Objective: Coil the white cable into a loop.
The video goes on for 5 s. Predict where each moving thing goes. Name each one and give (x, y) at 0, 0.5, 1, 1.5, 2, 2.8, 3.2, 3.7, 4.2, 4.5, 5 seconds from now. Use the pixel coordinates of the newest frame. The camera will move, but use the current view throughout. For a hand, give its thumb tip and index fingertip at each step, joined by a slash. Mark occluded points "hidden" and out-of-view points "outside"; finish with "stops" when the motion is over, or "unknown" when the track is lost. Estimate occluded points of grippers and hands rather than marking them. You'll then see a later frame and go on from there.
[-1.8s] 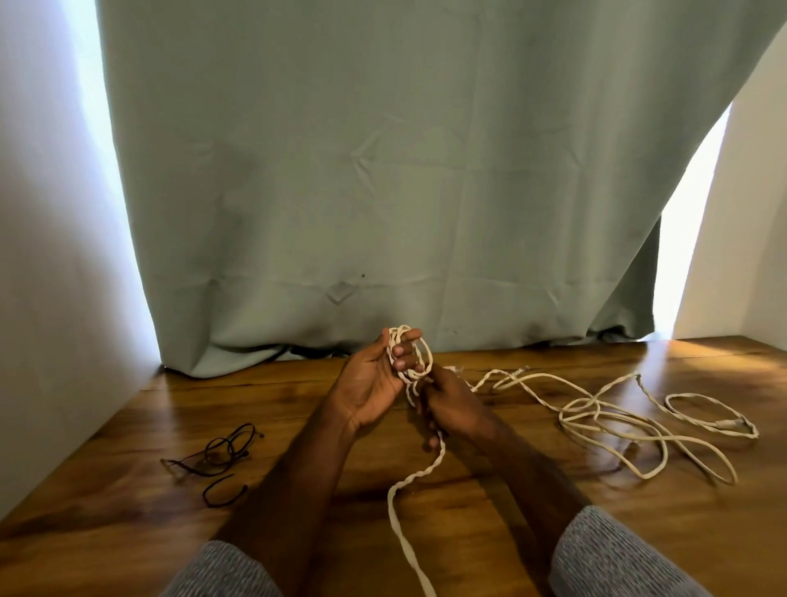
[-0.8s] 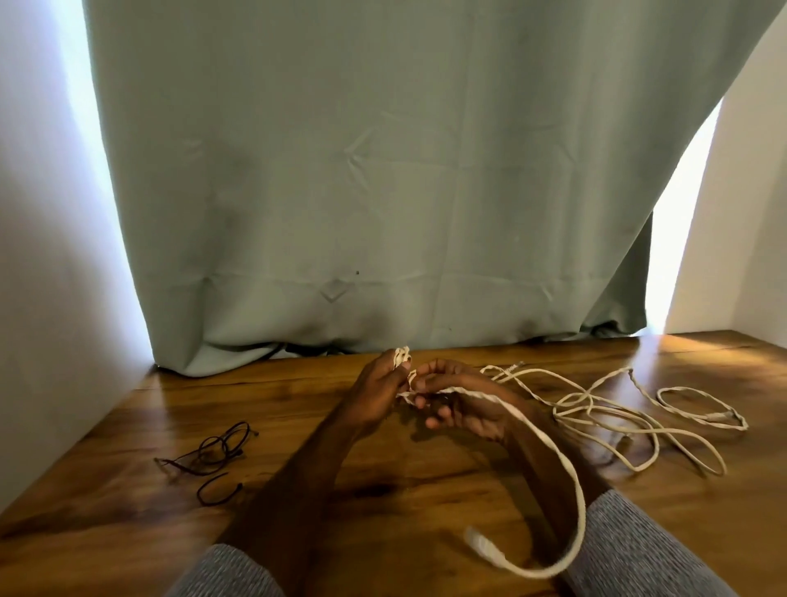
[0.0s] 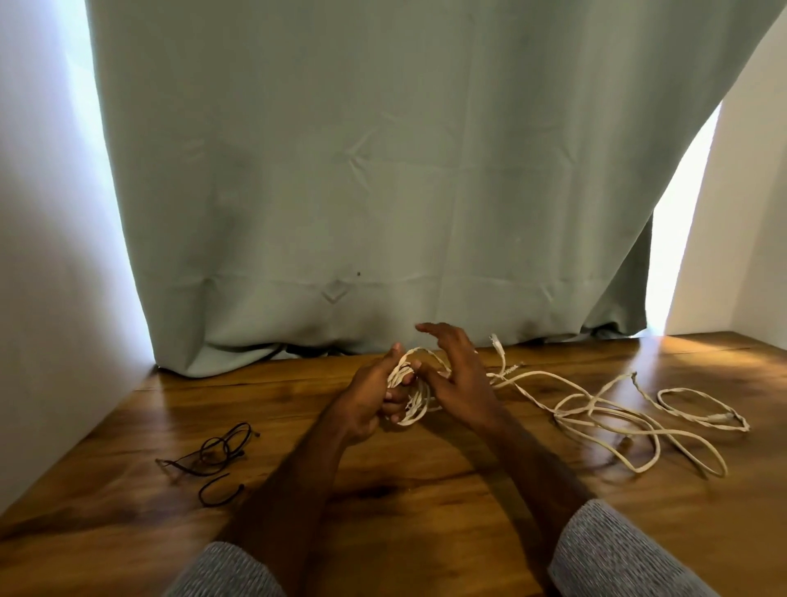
white cable: (412, 384) (400, 385) (373, 366) (372, 369) (384, 368) (387, 372) (376, 357) (358, 357) (384, 380) (394, 391) (377, 372)
left hand: (399, 343)/(409, 383) (390, 353)/(397, 380) (357, 342)/(359, 363) (355, 343)/(370, 365) (377, 348)/(385, 367) (370, 337)/(376, 369) (352, 332)/(367, 344) (362, 345)/(367, 348) (388, 365)/(397, 374) (392, 354)/(391, 380) (360, 340)/(360, 372)
right hand: (412, 358)/(415, 331) (403, 355)/(400, 349) (390, 341)/(382, 356) (380, 347)/(371, 369) (393, 346)/(386, 361) (397, 337)/(381, 361) (398, 352)/(387, 371) (386, 413)/(392, 389) (374, 379)/(389, 358) (398, 352)/(395, 352) (398, 360)/(377, 362)

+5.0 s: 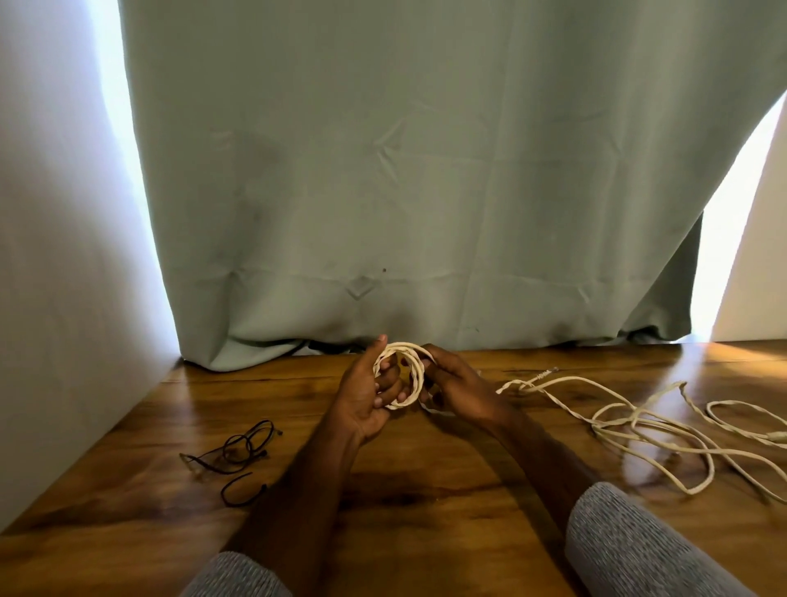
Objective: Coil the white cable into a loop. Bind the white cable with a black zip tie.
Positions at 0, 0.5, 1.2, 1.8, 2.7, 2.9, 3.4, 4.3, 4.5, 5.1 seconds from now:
white cable: (403, 373) (403, 379) (410, 375) (381, 397) (185, 423) (189, 418) (170, 415) (334, 378) (341, 379) (362, 381)
black zip tie: (234, 450) (234, 450) (234, 450) (234, 450) (234, 450) (234, 456) (267, 428) (377, 381) (369, 381) (368, 362)
left hand: (386, 339)/(386, 372) (390, 347)/(399, 376) (408, 345)/(428, 363) (367, 364)/(381, 376) (142, 405)/(162, 403) (140, 401)/(164, 395) (121, 407)/(144, 409) (298, 361)/(321, 372) (310, 360)/(329, 375) (338, 350)/(354, 382)
right hand: (425, 360)/(403, 362) (423, 348)/(404, 344) (426, 332)/(423, 354) (388, 351)/(378, 372) (257, 426)/(239, 410) (241, 439)/(232, 437) (273, 406)/(264, 405) (390, 362)/(385, 359) (382, 368)/(379, 366) (378, 360)/(384, 364)

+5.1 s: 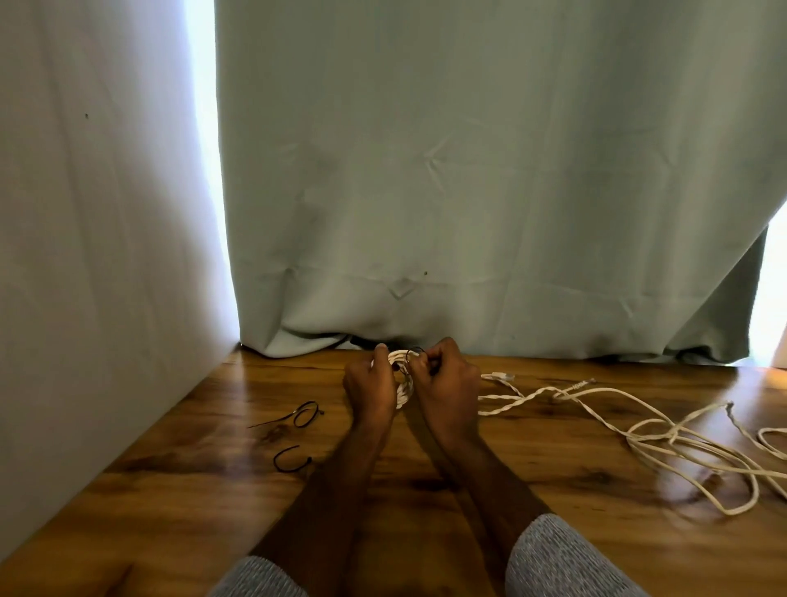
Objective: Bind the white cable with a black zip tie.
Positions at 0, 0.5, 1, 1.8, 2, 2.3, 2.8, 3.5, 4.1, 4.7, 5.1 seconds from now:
white cable: (401, 374) (402, 378) (404, 390) (398, 391) (397, 398) (398, 396) (403, 392) (406, 397) (400, 389) (411, 391) (410, 398)
black zip tie: (407, 357) (398, 347) (401, 349) (395, 358) (387, 356) (395, 351) (403, 358) (404, 352) (403, 360) (419, 350) (413, 359)
left hand: (381, 344)/(393, 374) (389, 350)/(400, 372) (392, 354)/(399, 377) (382, 358)/(392, 374) (385, 360)/(395, 368) (390, 362)/(402, 367) (390, 348)/(405, 368) (395, 360)/(405, 370) (394, 351)/(405, 358) (399, 356)/(407, 363) (403, 365)/(410, 377)
right hand: (417, 356)/(422, 359) (408, 357)/(412, 358) (408, 357)/(405, 362) (402, 359)/(395, 361) (385, 371)/(388, 365) (398, 357)/(402, 341) (409, 367)/(407, 367) (410, 365)/(415, 363) (404, 363)/(401, 355) (451, 347)/(443, 336) (422, 368)/(417, 358)

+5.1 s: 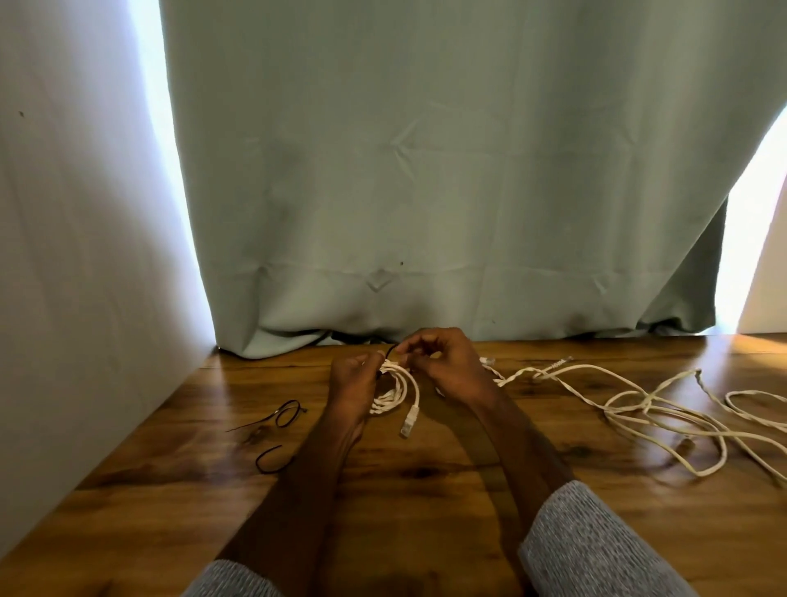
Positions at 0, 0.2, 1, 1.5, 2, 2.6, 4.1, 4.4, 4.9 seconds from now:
white cable: (392, 389) (388, 392) (388, 405) (405, 385) (401, 400) (407, 392) (403, 384) stops
black zip tie: (392, 350) (392, 349) (387, 355) (401, 356) (425, 342) (429, 345) (408, 341) stops
left hand: (383, 357)/(391, 368) (379, 356)/(385, 368) (382, 360)/(391, 374) (400, 338)/(409, 347) (406, 363)/(411, 371) (410, 354)/(416, 354) (402, 344)/(412, 348) stops
right hand: (402, 358)/(395, 349) (419, 348)/(399, 340) (390, 375)/(386, 369) (405, 343)/(413, 338) (425, 321)/(433, 328) (421, 330)/(430, 331) (414, 342)/(408, 336) stops

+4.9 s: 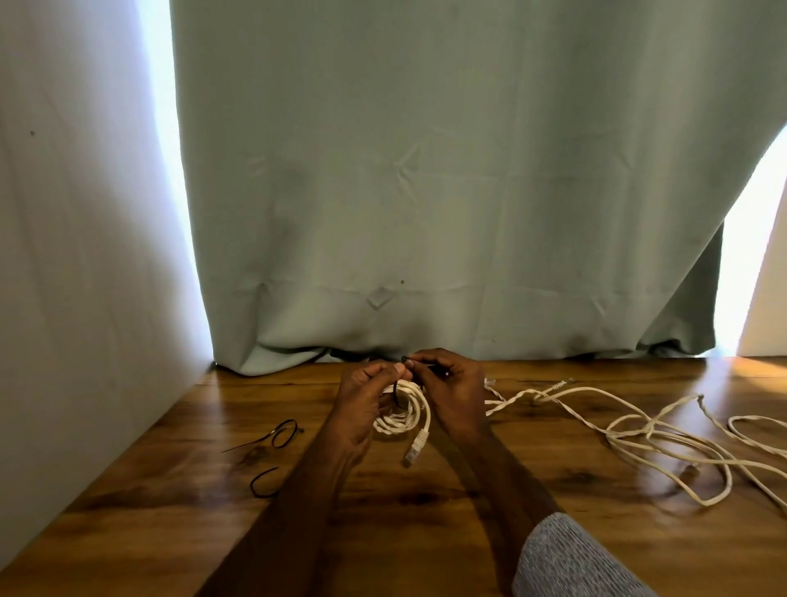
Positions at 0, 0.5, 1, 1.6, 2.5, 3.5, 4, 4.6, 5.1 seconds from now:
black zip tie: (407, 362) (401, 363) (404, 364) (402, 370) (399, 370) (424, 386) (423, 354) (428, 352) (435, 340)
right hand: (412, 363)/(408, 357) (408, 364)/(401, 352) (412, 353)/(407, 348) (406, 367)/(404, 349) (409, 356)/(410, 359) (399, 375)/(399, 366) (415, 348)/(413, 351) (419, 347)/(417, 350) (426, 338)/(421, 350)

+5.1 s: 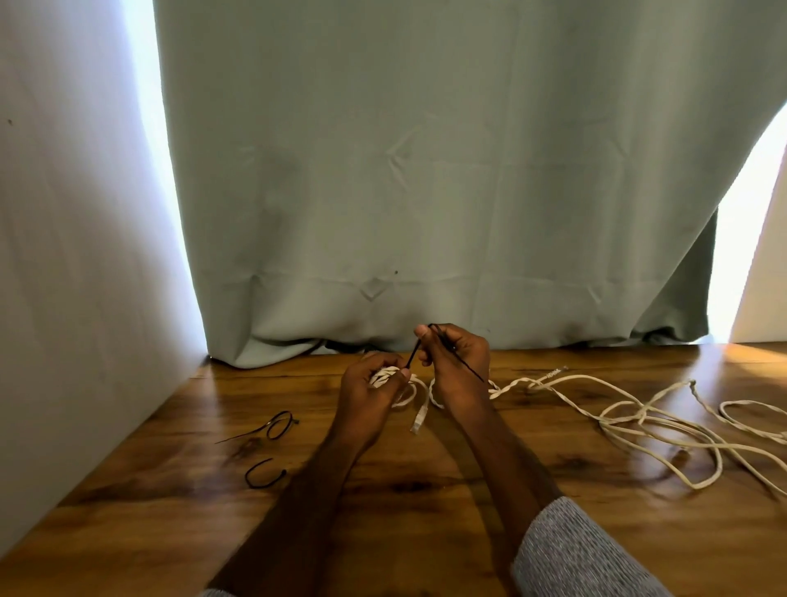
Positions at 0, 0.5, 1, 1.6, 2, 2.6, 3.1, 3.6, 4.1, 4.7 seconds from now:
white cable: (397, 388) (397, 391) (403, 392) (401, 400) (404, 396) (384, 396) (387, 394) (366, 398) (372, 401) (372, 399)
black zip tie: (429, 330) (421, 332) (439, 320) (429, 325) (443, 325) (414, 365) (411, 368) (374, 380) (377, 356) (381, 357)
left hand: (405, 370)/(406, 367) (400, 374)/(400, 371) (404, 368)/(404, 365) (399, 369)/(401, 364) (419, 387)/(414, 367) (383, 375)/(388, 362) (393, 368)/(394, 360) (355, 373)/(359, 368) (362, 372)/(364, 369) (361, 371)/(364, 367)
right hand: (420, 327)/(415, 339) (410, 332)/(406, 351) (428, 320)/(421, 328) (419, 329)/(413, 333) (433, 326)/(427, 330) (407, 355)/(400, 349) (400, 349)/(399, 332) (395, 398)/(393, 401) (389, 366)/(389, 365) (392, 368)/(391, 367)

